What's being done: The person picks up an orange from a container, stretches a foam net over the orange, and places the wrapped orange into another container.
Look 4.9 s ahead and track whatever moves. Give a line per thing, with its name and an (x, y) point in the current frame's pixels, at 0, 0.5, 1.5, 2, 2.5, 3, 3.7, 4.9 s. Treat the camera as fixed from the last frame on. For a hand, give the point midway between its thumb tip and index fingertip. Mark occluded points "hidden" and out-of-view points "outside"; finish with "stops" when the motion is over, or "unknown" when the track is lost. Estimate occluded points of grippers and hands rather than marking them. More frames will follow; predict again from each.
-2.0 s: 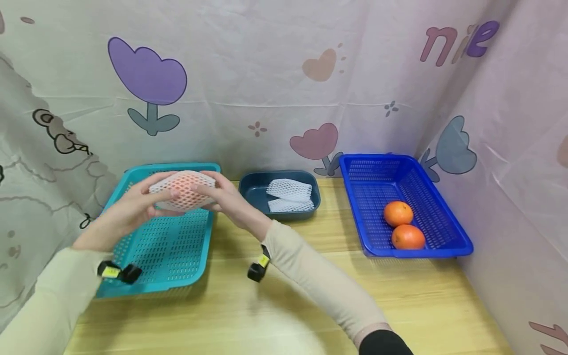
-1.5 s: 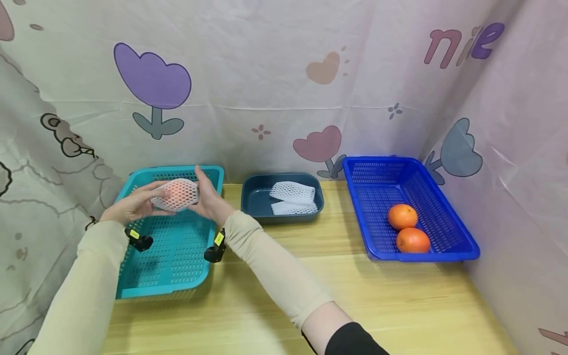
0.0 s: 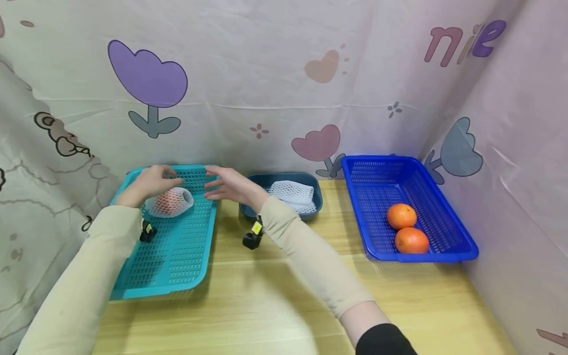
orange: (401, 216) (401, 216) (401, 216) (401, 216) (402, 216) (402, 216) (405, 213) (413, 186)
left hand: (171, 178) (239, 165) (390, 217) (393, 213) (400, 218) (398, 220) (400, 216) (415, 185)
right hand: (199, 170) (262, 175) (410, 192) (416, 215) (406, 217) (402, 216) (404, 212) (414, 181)

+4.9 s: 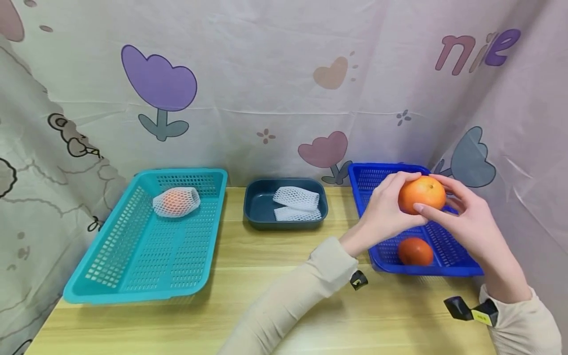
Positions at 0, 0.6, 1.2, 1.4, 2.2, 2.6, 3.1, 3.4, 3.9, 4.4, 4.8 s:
orange: (422, 197) (361, 214) (300, 244) (296, 250) (291, 261) stops
left hand: (424, 195) (356, 216) (296, 246) (290, 252) (285, 263) stops
right hand: (423, 191) (359, 212) (298, 243) (294, 249) (290, 260) (291, 261) (291, 263) (292, 262) (303, 222) (301, 196) (300, 200)

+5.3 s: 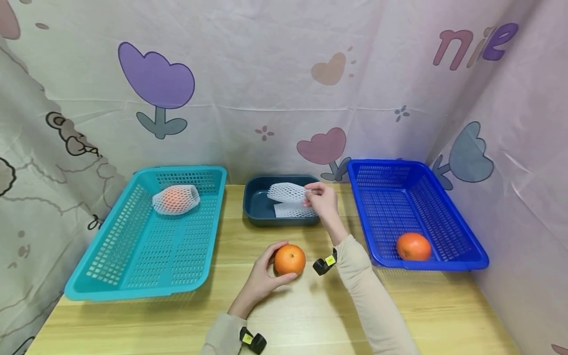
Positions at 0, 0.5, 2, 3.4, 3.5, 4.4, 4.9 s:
white foam net: (290, 193) (279, 187) (285, 256) (294, 264) stops
left hand: (285, 260) (264, 237) (267, 244) (276, 240) (269, 236) (271, 239) (269, 244)
right hand: (300, 191) (298, 186) (289, 246) (293, 242) (291, 246) (296, 238) (294, 244)

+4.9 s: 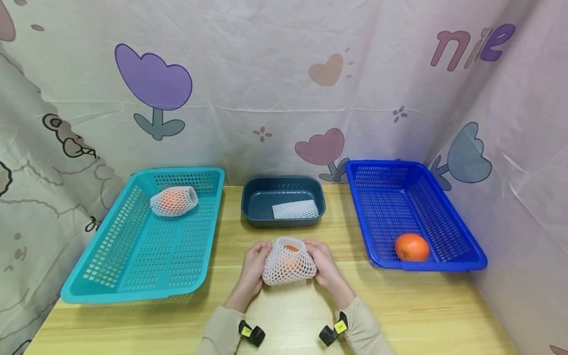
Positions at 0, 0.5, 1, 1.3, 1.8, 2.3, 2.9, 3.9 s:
orange: (289, 261) (290, 261) (289, 262) (289, 262) (289, 262) (288, 262) (287, 261) (278, 255)
white foam net: (289, 262) (289, 264) (288, 265) (288, 266) (287, 265) (288, 264) (288, 263) (278, 255)
left hand: (267, 246) (267, 248) (266, 250) (265, 251) (262, 242) (286, 258) (287, 263) (265, 252)

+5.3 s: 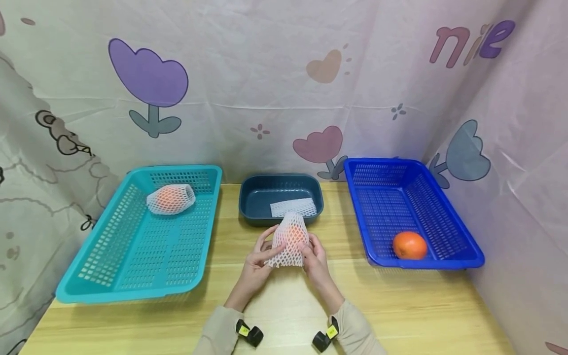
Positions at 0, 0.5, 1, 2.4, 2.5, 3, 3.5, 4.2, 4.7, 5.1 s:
orange: (291, 239) (285, 242) (276, 237) (280, 240) (282, 241) (285, 241) (283, 242) (279, 245) (280, 252) (282, 254)
white foam net: (289, 241) (284, 244) (275, 239) (279, 242) (280, 243) (283, 244) (283, 242) (279, 244) (281, 253) (282, 255)
left hand: (276, 254) (272, 248) (266, 243) (268, 245) (267, 246) (264, 250) (269, 241) (270, 246) (275, 253) (276, 251)
right hand: (293, 241) (289, 244) (283, 250) (291, 244) (289, 243) (287, 244) (287, 246) (284, 247) (293, 250) (296, 253)

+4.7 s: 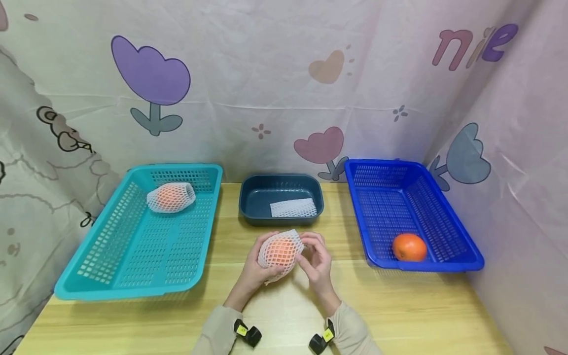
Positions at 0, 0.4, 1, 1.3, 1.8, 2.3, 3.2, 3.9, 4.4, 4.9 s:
left hand: (275, 253) (275, 251) (277, 251) (278, 252) (279, 253) (275, 248) (269, 242) (274, 247) stops

